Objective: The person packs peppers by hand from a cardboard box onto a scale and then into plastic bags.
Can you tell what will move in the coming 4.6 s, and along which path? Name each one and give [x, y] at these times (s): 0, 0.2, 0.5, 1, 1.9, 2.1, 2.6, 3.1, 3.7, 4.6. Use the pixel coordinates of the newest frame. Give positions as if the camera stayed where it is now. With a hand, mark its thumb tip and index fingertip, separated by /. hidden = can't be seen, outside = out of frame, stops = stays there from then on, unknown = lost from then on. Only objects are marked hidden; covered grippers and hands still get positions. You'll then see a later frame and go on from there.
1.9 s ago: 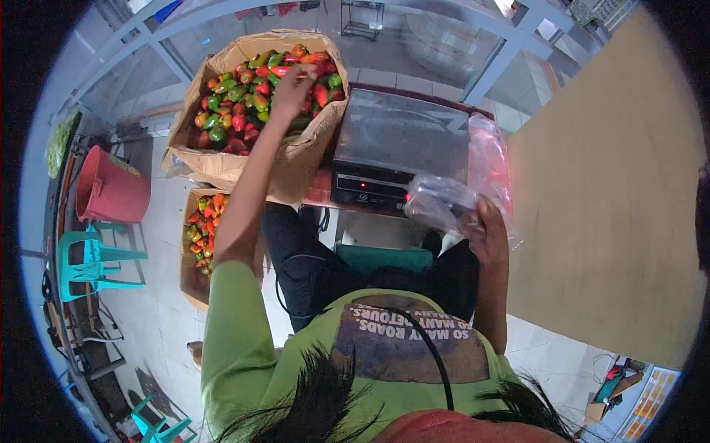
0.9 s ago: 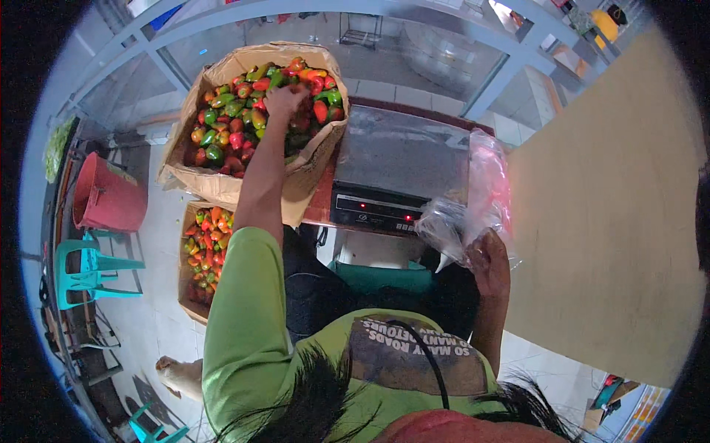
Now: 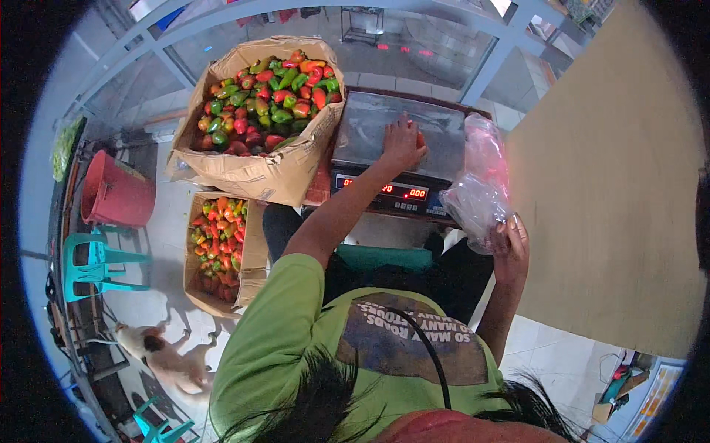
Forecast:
red pepper: [353, 103] [369, 111] [396, 124] stops
yellow-orange pepper: hidden hidden hidden hidden hidden [232, 94] [362, 99] [386, 109] [415, 123] [415, 123]
small red pepper: hidden hidden hidden hidden hidden [239, 83] [374, 89] [427, 120] [427, 86] hidden
left hand: [424, 146]/[412, 125] [408, 104]/[401, 84] [324, 89]/[321, 87] [309, 80]/[310, 80] [244, 110]/[228, 98] [245, 85]/[246, 86] [377, 98]/[373, 88] [427, 130]/[424, 112] [427, 86]/[419, 85] [288, 97]/[280, 85]
right hand: [514, 219]/[506, 221] [512, 217]/[504, 222] [508, 212]/[502, 220] [502, 211]/[497, 213] [509, 213]/[503, 217] [514, 217]/[508, 218] [511, 215]/[504, 219] [514, 224]/[510, 226] [519, 219]/[512, 217] [524, 219]/[518, 224]

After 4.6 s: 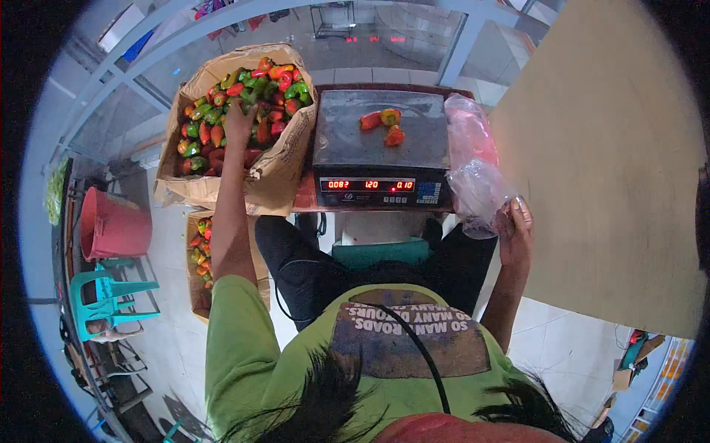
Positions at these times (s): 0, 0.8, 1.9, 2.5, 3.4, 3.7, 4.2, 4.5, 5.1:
clear plastic bag: [479, 196] [479, 193] [483, 196] [484, 198] [480, 194] [483, 194] [476, 194] [407, 203] [355, 225]
olive green pepper: [246, 106] [369, 133] stops
green pepper: hidden hidden [256, 86] [422, 124] [411, 129] stops
green pepper: hidden hidden [254, 85] [418, 107] [335, 112] [333, 103] [349, 125] [337, 125] [337, 125]
left hand: [257, 108]/[247, 98] [332, 107]/[330, 91] [270, 87]/[255, 80] [423, 118]/[417, 95] [336, 116]/[331, 100] [334, 111]/[330, 96] [354, 132]/[345, 117] [378, 169]/[379, 157] [338, 224]/[330, 215]
right hand: [516, 199]/[510, 205] [516, 195]/[509, 203] [518, 203]/[510, 206] [520, 205]/[514, 212] [517, 198]/[509, 207] [519, 199]/[511, 209] [517, 195]/[508, 202] [419, 232]/[415, 219] [373, 241]/[364, 230]

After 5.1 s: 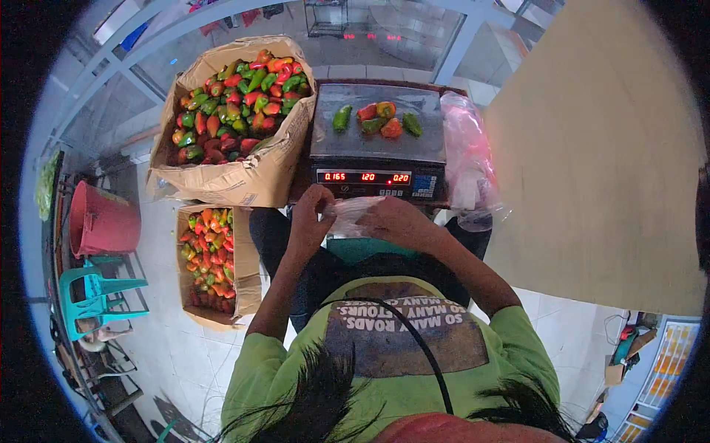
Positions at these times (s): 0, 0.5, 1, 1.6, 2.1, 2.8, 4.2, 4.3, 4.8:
clear plastic bag: [355, 215] [354, 228] [354, 215] [351, 205] [356, 190] [372, 172] [355, 205] [355, 204] [359, 197]
green pepper: [412, 124] [414, 127] [419, 106] [337, 104] [367, 199] [375, 172] [349, 212] [349, 208] [358, 204]
green pepper: [342, 117] [342, 117] [342, 117] [334, 112] [351, 214] hidden [344, 210] [344, 206] [349, 201]
left hand: [339, 213]/[331, 204] [328, 217]/[322, 208] [324, 212]/[320, 200] [321, 207]/[317, 193] [332, 184]/[328, 169] [371, 204]/[384, 183] [334, 188]/[340, 187] [335, 187]/[339, 187] [340, 173]/[342, 180]
right hand: [373, 232]/[364, 220] [419, 128]/[409, 115] [410, 112]/[417, 103] [334, 123]/[335, 103] [360, 222]/[348, 191] [391, 176]/[376, 173] [363, 123]/[368, 105] [363, 121]/[367, 101] [375, 108]/[375, 93]

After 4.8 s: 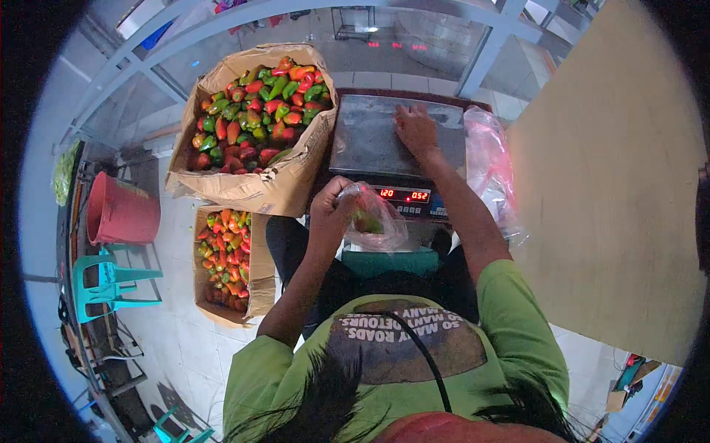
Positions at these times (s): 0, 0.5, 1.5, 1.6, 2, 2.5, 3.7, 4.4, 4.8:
clear plastic bag: [374, 217] [373, 205] [407, 199] [403, 201] [398, 211] [388, 211] [397, 202] [401, 157] [408, 169]
orange-red pepper: hidden [418, 134] [412, 236] [415, 234] hidden hidden [422, 171] [451, 159] [425, 141]
red pepper: hidden [425, 101] hidden hidden hidden hidden hidden [448, 109] [447, 93]
yellow-orange pepper: hidden hidden [415, 214] hidden hidden hidden hidden [435, 118] [433, 122]
olive green pepper: hidden hidden hidden hidden hidden hidden [434, 151] [465, 135] hidden
green pepper: [372, 224] [367, 209] hidden hidden hidden hidden hidden hidden hidden
green pepper: [362, 223] [360, 207] [372, 215] [373, 215] [377, 218] [359, 220] [399, 217] hidden hidden
left hand: [356, 192]/[357, 199] [355, 179]/[361, 182] [403, 211]/[404, 197] [405, 225]/[406, 212] [420, 244]/[422, 234] [423, 246]/[422, 238] [436, 126]/[431, 121] [431, 77]/[426, 74] [434, 101]/[432, 96]
right hand: [398, 121]/[398, 106] [422, 104]/[430, 97] [419, 189]/[404, 188] [421, 188]/[404, 189] [429, 194]/[408, 193] [423, 194]/[399, 192] [445, 137]/[423, 128] [472, 119]/[452, 107] [440, 107]/[426, 102]

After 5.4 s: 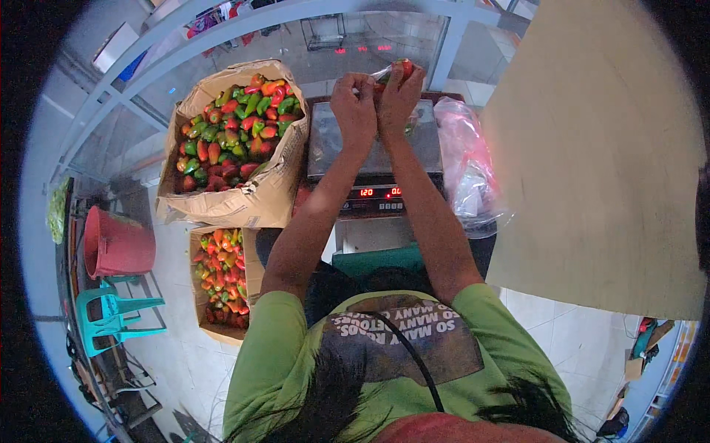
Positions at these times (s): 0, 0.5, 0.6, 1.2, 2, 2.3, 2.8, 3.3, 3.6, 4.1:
clear plastic bag: [383, 105] [377, 112] [369, 112] [381, 93] [371, 112] [379, 99] [382, 135] [384, 158] stops
orange-red pepper: [377, 132] [361, 130] [351, 136] [361, 125] [341, 149] [356, 139] hidden hidden hidden hidden
red pepper: [406, 70] [380, 123] [368, 124] [377, 111] [356, 128] [374, 126] [371, 153] [367, 185] hidden hidden
yellow-orange pepper: [389, 126] [381, 137] [371, 138] [383, 135] [371, 150] [381, 149] [368, 180] [377, 208] hidden hidden
left hand: [369, 78]/[364, 79] [363, 44]/[364, 48] [357, 40]/[359, 43] [332, 15]/[339, 19] [400, 16]/[395, 26] outside [405, 109]/[410, 110] [393, 135]/[408, 157] [398, 152]/[403, 164] [394, 158]/[400, 175]
right hand: [401, 66]/[406, 68] [391, 60]/[397, 56] [389, 60]/[394, 54] [385, 33]/[391, 23] [388, 72]/[379, 67] [376, 83]/[370, 85] [401, 33]/[401, 36] [474, 56]/[459, 49] [374, 99]/[370, 109] [457, 106]/[426, 83]

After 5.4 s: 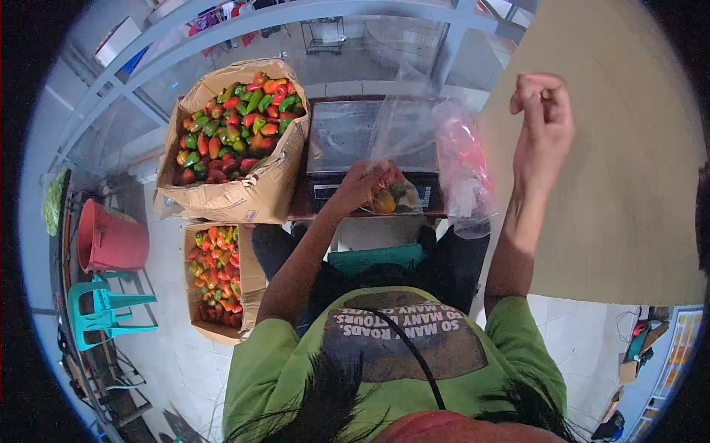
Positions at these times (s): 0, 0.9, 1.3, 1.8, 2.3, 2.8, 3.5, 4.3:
clear plastic bag: [397, 164] [371, 159] [367, 163] [412, 137] [386, 138] [399, 183] [396, 133] [414, 150]
left hand: [387, 163]/[393, 180] [375, 153]/[374, 143] [375, 145]/[372, 136] [402, 95]/[404, 98] [376, 114]/[374, 121] [411, 154]/[408, 144] [378, 119]/[373, 124] [404, 115]/[399, 118]
right hand: [496, 93]/[500, 81] [436, 147]/[440, 138] [459, 134]/[460, 130] [404, 146]/[390, 129] [386, 161]/[380, 171] [427, 129]/[421, 127] [395, 163]/[393, 171] [404, 143]/[383, 152]

